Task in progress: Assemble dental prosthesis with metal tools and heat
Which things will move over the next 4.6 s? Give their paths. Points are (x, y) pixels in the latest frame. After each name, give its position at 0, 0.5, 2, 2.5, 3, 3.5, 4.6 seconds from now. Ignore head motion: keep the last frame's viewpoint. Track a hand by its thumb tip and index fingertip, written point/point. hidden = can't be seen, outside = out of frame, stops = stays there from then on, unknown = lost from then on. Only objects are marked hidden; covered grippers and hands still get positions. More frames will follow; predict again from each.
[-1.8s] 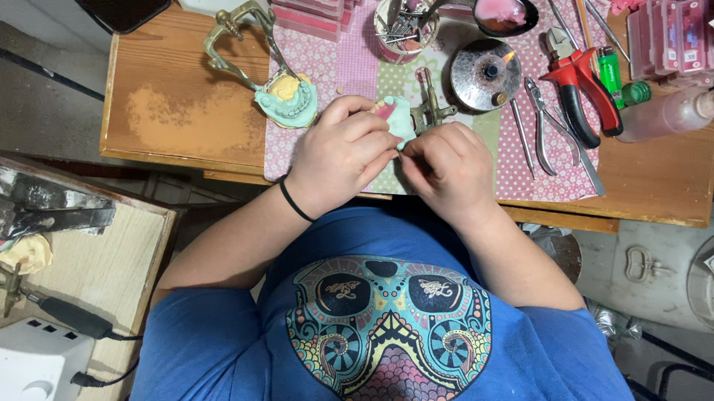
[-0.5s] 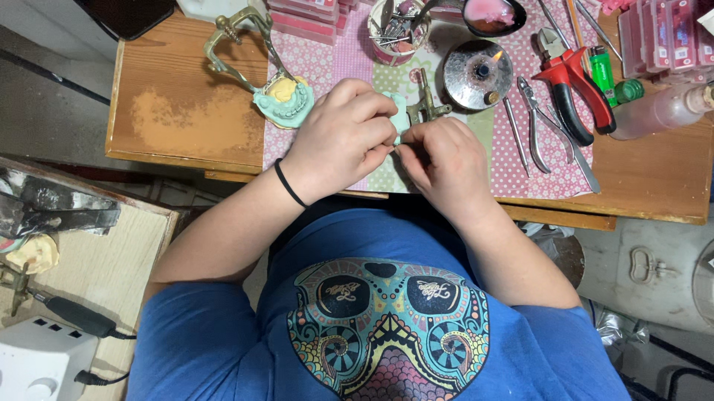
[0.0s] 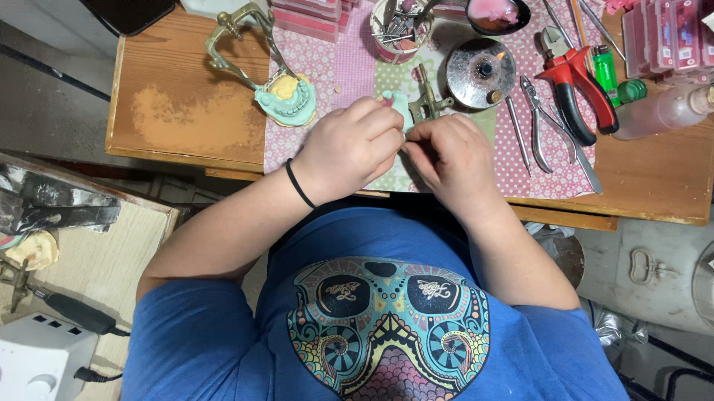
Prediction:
slim metal wax knife: (519, 135) hidden (548, 113) (546, 93) (546, 94) (565, 89) (491, 142)
left hand: (399, 138)/(390, 145) (380, 108)/(370, 110) (389, 174)/(382, 92) (397, 154)/(395, 87) (408, 155)/(383, 81) (414, 147)/(395, 75) (413, 157)/(390, 81)
right hand: (407, 142)/(413, 137) (440, 150)/(443, 149) (522, 133)/(536, 119) (566, 96)/(547, 89) (575, 98)/(549, 90) (589, 86)/(580, 86) (529, 142)/(511, 138)

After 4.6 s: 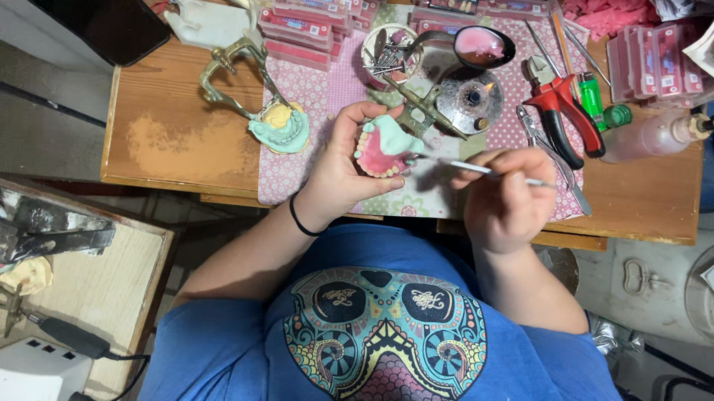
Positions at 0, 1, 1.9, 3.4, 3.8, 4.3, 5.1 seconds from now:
slim metal wax knife: (480, 169) (539, 154) (471, 186) (557, 98) (450, 198) (427, 209) (432, 222)
right hand: (516, 172)/(499, 167) (555, 148)/(545, 147) (491, 202)/(472, 186) (586, 99)/(564, 92) (453, 216)/(443, 201) (417, 227)/(415, 211) (430, 236)/(421, 227)

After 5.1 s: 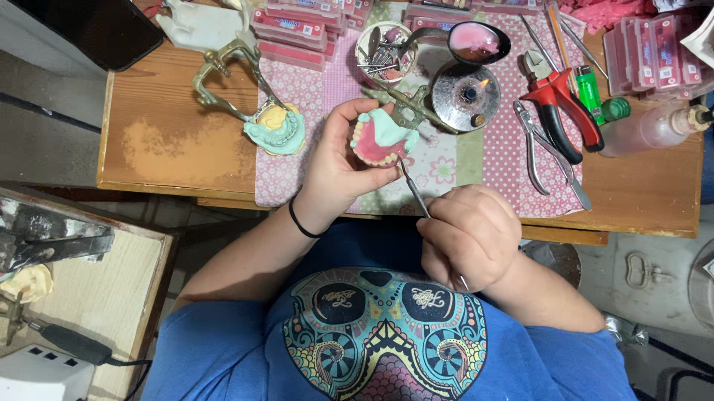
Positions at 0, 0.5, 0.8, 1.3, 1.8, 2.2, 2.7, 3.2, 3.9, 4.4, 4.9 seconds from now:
slim metal wax knife: (431, 221) (436, 216) (560, 90) (567, 94) (449, 203) (451, 205) (572, 100) (579, 104) (520, 145) (512, 156) (512, 156)
left hand: (399, 173)/(371, 104) (399, 174)/(372, 105) (400, 172)/(375, 110) (398, 173)/(377, 112) (396, 174)/(370, 105) (397, 172)/(370, 104) (396, 174)/(375, 111) (397, 173)/(376, 112) (399, 174)/(374, 105) (400, 176)/(377, 106) (393, 192)/(382, 116)
right hand: (429, 234)/(420, 226) (435, 232)/(422, 221) (575, 85)/(558, 86) (586, 94)/(567, 90) (446, 224)/(438, 209) (448, 228)/(437, 209) (585, 102)/(570, 96) (587, 110)/(573, 99) (524, 156)/(515, 153) (471, 162)/(473, 152) (427, 153)/(437, 134)

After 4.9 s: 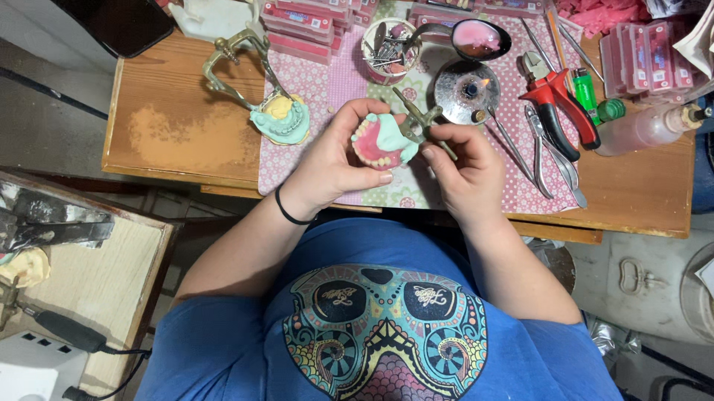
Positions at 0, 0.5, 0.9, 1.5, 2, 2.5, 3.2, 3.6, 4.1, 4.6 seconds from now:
pink wax denture on green cast with brass mount: (384, 140) (390, 131) (383, 127) (383, 126) (381, 126) (379, 127) (378, 131) (372, 135) stops
left hand: (394, 183)/(385, 109) (390, 181)/(386, 108) (392, 179)/(384, 109) (391, 177)/(384, 106) (391, 177)/(382, 106) (391, 177)/(382, 106) (389, 176)/(380, 109) (375, 168)/(366, 110) (320, 121)/(322, 114) (339, 97)/(335, 108)
right hand: (428, 147)/(438, 128) (424, 152)/(439, 138) (423, 152)/(439, 139) (423, 151)/(438, 137) (423, 151)/(438, 137) (425, 152)/(439, 137) (423, 148)/(429, 140) (418, 147)/(421, 144) stops

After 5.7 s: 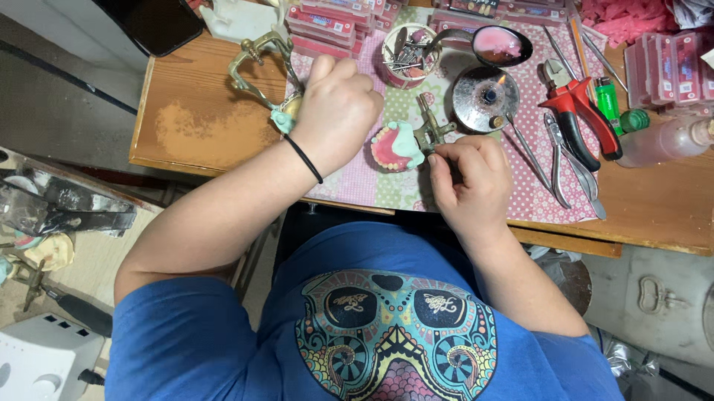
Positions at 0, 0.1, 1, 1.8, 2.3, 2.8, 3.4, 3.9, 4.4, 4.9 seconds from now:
pink wax denture on green cast with brass mount: (398, 147) (398, 147) (417, 158) (417, 158) (417, 158) (417, 158) (403, 138) (403, 135) stops
small bent wire clasp: hidden hidden hidden (427, 133) (423, 158) (407, 173) stops
left hand: (372, 94)/(360, 113) (374, 95)/(365, 113) (367, 106)/(379, 114) (431, 132)/(432, 120) (424, 153)/(420, 155) (401, 161)/(393, 146) (404, 171)/(403, 163) stops
right hand: (438, 153)/(439, 154) (437, 154)/(439, 153) (434, 154)/(435, 155) (434, 135)/(426, 135) (430, 163)/(429, 163) (413, 179)/(415, 178) (413, 175)/(417, 177) (414, 171)/(422, 165) (412, 176)/(415, 161) (415, 172)/(417, 161)

